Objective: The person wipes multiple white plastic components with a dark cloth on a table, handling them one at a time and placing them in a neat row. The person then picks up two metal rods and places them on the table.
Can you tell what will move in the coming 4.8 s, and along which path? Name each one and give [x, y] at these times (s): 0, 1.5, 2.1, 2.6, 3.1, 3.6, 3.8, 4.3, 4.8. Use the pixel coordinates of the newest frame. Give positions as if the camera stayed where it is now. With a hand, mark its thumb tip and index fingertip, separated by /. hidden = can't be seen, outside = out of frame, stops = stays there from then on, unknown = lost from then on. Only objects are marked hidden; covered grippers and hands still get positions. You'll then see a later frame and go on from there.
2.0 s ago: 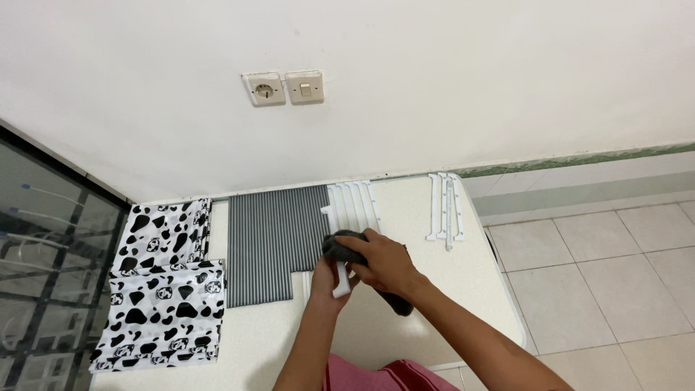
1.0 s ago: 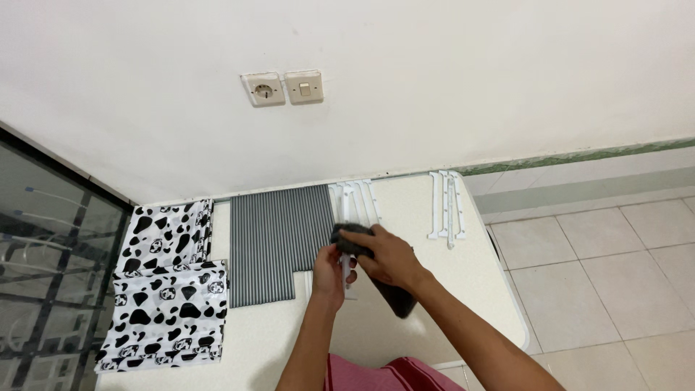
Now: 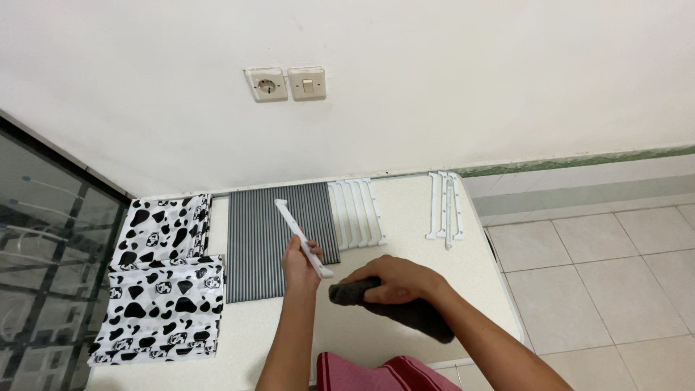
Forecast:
dark cloth: [396, 308] [376, 245] [375, 238] [383, 238] [353, 293] [375, 307] [379, 318] [359, 332] [359, 332]
white plastic bracket: [302, 238] [352, 241] [353, 247] [353, 248] [285, 229] [250, 245] [245, 257] [297, 259] [358, 236]
left hand: [292, 237]/[301, 227] [348, 254]/[351, 243] [347, 262]/[349, 249] [349, 257]/[357, 250] [287, 231]/[300, 230] [239, 235]/[256, 233] [241, 255]/[251, 246] [305, 259]/[303, 256] [345, 251]/[341, 247]
right hand: [368, 292]/[338, 276] [353, 214]/[361, 196] [368, 206]/[367, 204] [378, 207]/[376, 206] [332, 272]/[332, 254] [338, 292]/[340, 277] [353, 299]/[362, 270] [325, 286]/[325, 282] [368, 265]/[371, 265]

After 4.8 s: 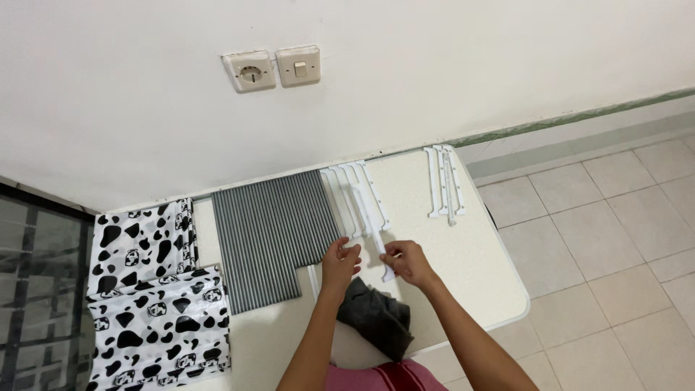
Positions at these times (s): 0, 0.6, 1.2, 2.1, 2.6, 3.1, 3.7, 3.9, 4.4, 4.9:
dark cloth: [376, 317] [376, 317] [376, 317] [376, 317] [363, 317] [338, 279] [347, 236] [357, 217] [369, 215] [367, 228]
white plastic bracket: [371, 230] [395, 186] [388, 190] stops
white plastic bracket: [432, 182] [432, 182] [441, 176] [365, 214] [294, 250] [317, 231] [332, 249] [331, 254] [340, 255] [354, 224]
left hand: [357, 246]/[350, 240] [335, 280]/[330, 277] [336, 282]/[331, 280] [357, 259]/[347, 255] [312, 260]/[314, 256] [321, 264]/[319, 249] [325, 270]/[328, 252] [325, 274]/[334, 256] [343, 268]/[346, 281] [352, 258]/[354, 252]
right hand: [382, 256]/[384, 255] [401, 213]/[403, 206] [428, 197]/[438, 193] [384, 248]/[384, 239] [374, 332]/[364, 296] [338, 270]/[341, 243] [339, 208]/[346, 199] [352, 193]/[353, 180] [372, 184]/[359, 187] [358, 204]/[362, 191]

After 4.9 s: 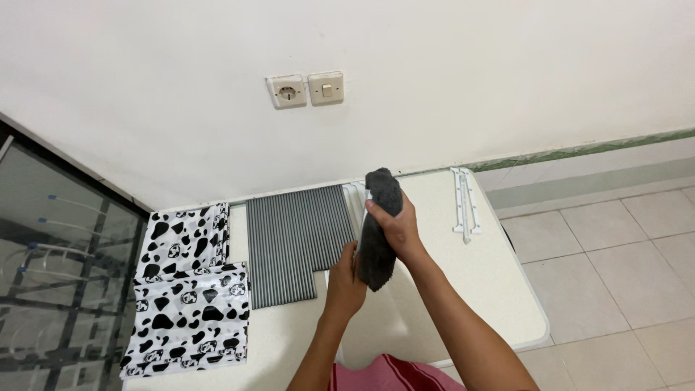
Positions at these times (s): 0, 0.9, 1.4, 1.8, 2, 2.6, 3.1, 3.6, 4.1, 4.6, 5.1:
dark cloth: [378, 231] [385, 279] [385, 258] [393, 284] [409, 272] [384, 266] [394, 259] [385, 238] [396, 213] [392, 273] [393, 257]
white plastic bracket: [364, 223] [334, 223] [326, 234] [306, 215] [304, 220] [342, 241] [350, 252] [355, 248] [362, 245] [353, 245] [326, 230]
left hand: [360, 252]/[363, 248] [327, 224]/[340, 217] [313, 223]/[332, 218] [300, 209]/[315, 202] [291, 205]/[302, 201] [333, 222]/[343, 218] [345, 233]/[351, 230] [355, 231]/[357, 228] [362, 235]/[362, 230] [335, 226]/[346, 213] [315, 219]/[316, 208]
right hand: [367, 203]/[373, 194] [374, 285]/[352, 248] [367, 225]/[363, 209] [360, 268]/[368, 258] [376, 245]/[376, 240] [367, 250]/[354, 229] [367, 219]/[366, 212] [385, 190]/[383, 186] [395, 175]/[397, 163] [363, 257]/[351, 234] [373, 242]/[366, 218]

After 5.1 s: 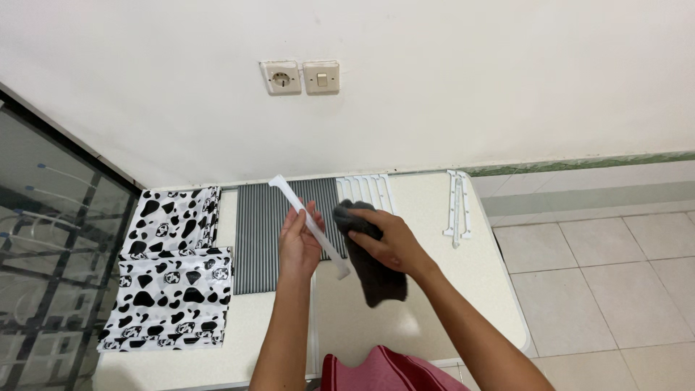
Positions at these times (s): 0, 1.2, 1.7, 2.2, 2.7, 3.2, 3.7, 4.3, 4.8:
dark cloth: [370, 256] [315, 277] [311, 301] [328, 302] [293, 297] [278, 265] [263, 248] [302, 315] [300, 254]
white plastic bracket: [309, 226] [287, 249] [264, 239] [249, 229] [237, 213] [234, 235] [251, 246] [218, 214] [274, 238]
left hand: [300, 214]/[302, 203] [274, 237]/[280, 222] [250, 231]/[252, 218] [232, 216]/[238, 204] [224, 210]/[235, 201] [208, 201]/[229, 206] [245, 223]/[266, 217] [192, 187]/[211, 177] [263, 230]/[270, 248]
right hand: [352, 240]/[348, 216] [276, 248]/[273, 231] [263, 271]/[261, 261] [281, 277]/[283, 270] [258, 268]/[262, 264] [247, 236]/[259, 221] [232, 213]/[250, 195] [258, 287]/[269, 277] [278, 209]/[285, 211]

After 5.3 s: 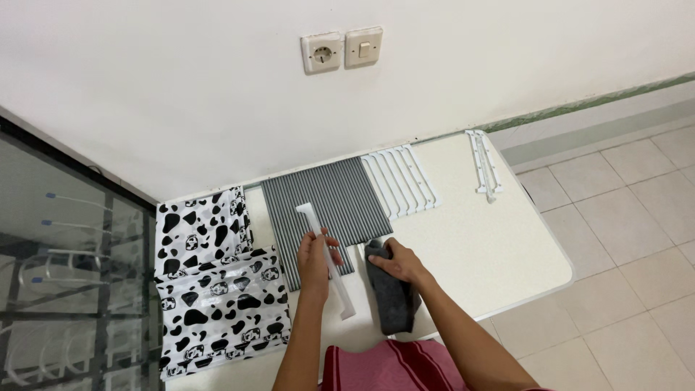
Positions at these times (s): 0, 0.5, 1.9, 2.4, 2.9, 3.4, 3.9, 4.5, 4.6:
dark cloth: [391, 289] [381, 295] [381, 295] [381, 295] [381, 295] [382, 287] [360, 257] [353, 259] [351, 267]
white plastic bracket: [326, 258] [386, 231] [433, 172] stops
white plastic bracket: [484, 168] [484, 168] [496, 145] [500, 157] [404, 210] [327, 249] [350, 245] [336, 245] [333, 241]
left hand: [320, 234]/[327, 231] [378, 211]/[381, 208] [397, 244]/[393, 245] [407, 242]/[402, 243] [388, 226]/[393, 227] [325, 275]/[333, 273] [349, 260]/[352, 246] [346, 270]/[347, 254] [343, 267]/[343, 252]
right hand: [372, 260]/[387, 248] [402, 257]/[399, 255] [479, 177]/[490, 179] [486, 199]/[491, 204] [414, 256]/[412, 261] [382, 289]/[399, 259] [346, 235]/[366, 196] [336, 242]/[354, 215] [334, 246]/[347, 222]

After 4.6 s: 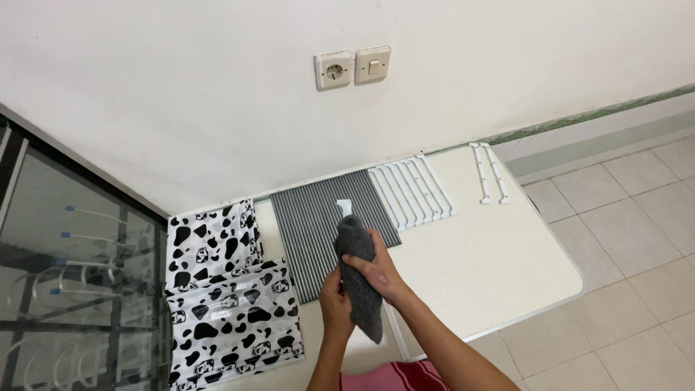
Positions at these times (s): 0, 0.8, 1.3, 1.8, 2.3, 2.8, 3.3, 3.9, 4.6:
dark cloth: [361, 278] [426, 291] [442, 245] [465, 233] [478, 244] [497, 261] [487, 222] [484, 246] [462, 283]
white plastic bracket: [344, 252] [358, 233] [418, 261] [449, 254] [449, 247] [428, 230] [441, 234] [436, 219] [383, 237]
left hand: [353, 278]/[353, 263] [326, 190]/[335, 198] [394, 195]/[412, 187] [406, 199]/[432, 189] [417, 189]/[419, 185] [401, 176]/[404, 173] [413, 187]/[419, 180] [419, 179]/[408, 180] [344, 214]/[334, 216]
right hand: [344, 257]/[356, 234] [411, 276]/[394, 247] [428, 211]/[419, 193] [447, 205]/[438, 178] [456, 220]/[447, 207] [467, 241]/[451, 229] [472, 200]/[461, 179] [464, 231]/[461, 215] [439, 262]/[434, 250]

